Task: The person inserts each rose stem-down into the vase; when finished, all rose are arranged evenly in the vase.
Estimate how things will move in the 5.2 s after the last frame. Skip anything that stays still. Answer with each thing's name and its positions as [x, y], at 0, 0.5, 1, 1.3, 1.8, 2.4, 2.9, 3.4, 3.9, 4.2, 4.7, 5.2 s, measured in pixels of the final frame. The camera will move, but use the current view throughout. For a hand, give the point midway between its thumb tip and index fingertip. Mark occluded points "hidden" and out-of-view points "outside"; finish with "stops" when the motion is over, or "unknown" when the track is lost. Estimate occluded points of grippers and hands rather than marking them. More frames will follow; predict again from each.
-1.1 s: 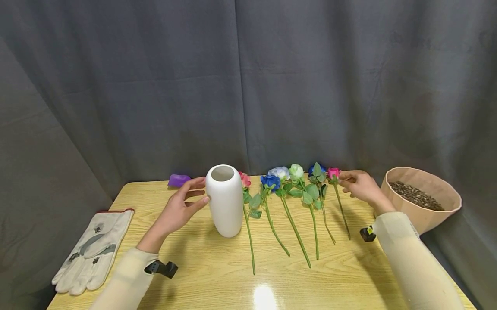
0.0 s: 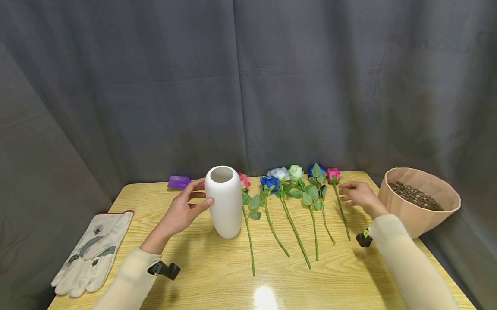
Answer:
bright pink rose: [334, 176] [334, 176] [334, 176] [334, 176] [334, 176] [333, 176] [339, 177] [338, 176] [340, 170] [338, 167] [337, 162] [334, 154]
right hand: [335, 185] [336, 189] [337, 193] [337, 194] [335, 197] [333, 200] [333, 199] [333, 198] [333, 194] [332, 190] [326, 186] [321, 180]

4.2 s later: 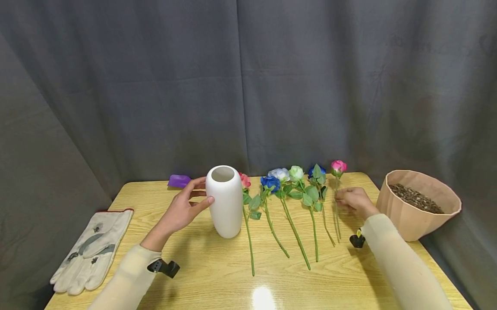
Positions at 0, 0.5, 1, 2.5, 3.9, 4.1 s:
bright pink rose: [339, 168] [337, 163] [335, 155] [330, 137] [335, 126] [337, 125]
right hand: [332, 191] [326, 187] [322, 181] [307, 166] [298, 151] [297, 150]

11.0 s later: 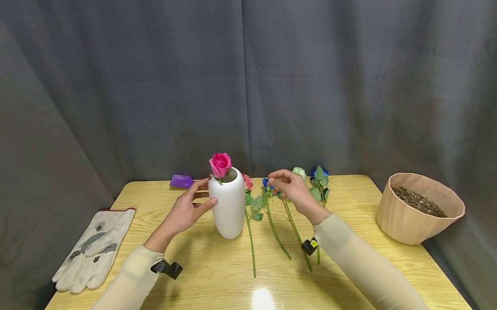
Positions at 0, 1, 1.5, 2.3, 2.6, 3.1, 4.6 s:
dark blue rose with leaves: [319, 174] [319, 174] [319, 174] [319, 174] [319, 174] [319, 174] [317, 153]
right hand: [269, 177] [299, 182] [312, 189] [321, 198] [322, 201] [319, 203] [313, 188]

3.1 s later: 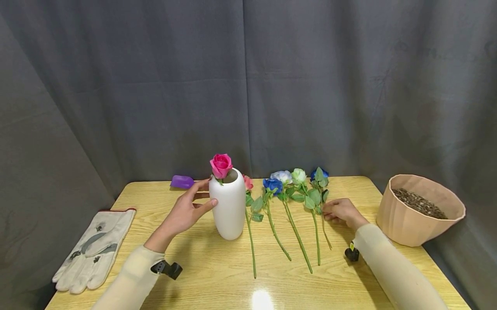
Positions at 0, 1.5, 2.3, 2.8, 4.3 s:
dark blue rose with leaves: [319, 175] [318, 154] [316, 136] [325, 130] hidden
right hand: [319, 205] [314, 189] [304, 178] [300, 173] unknown

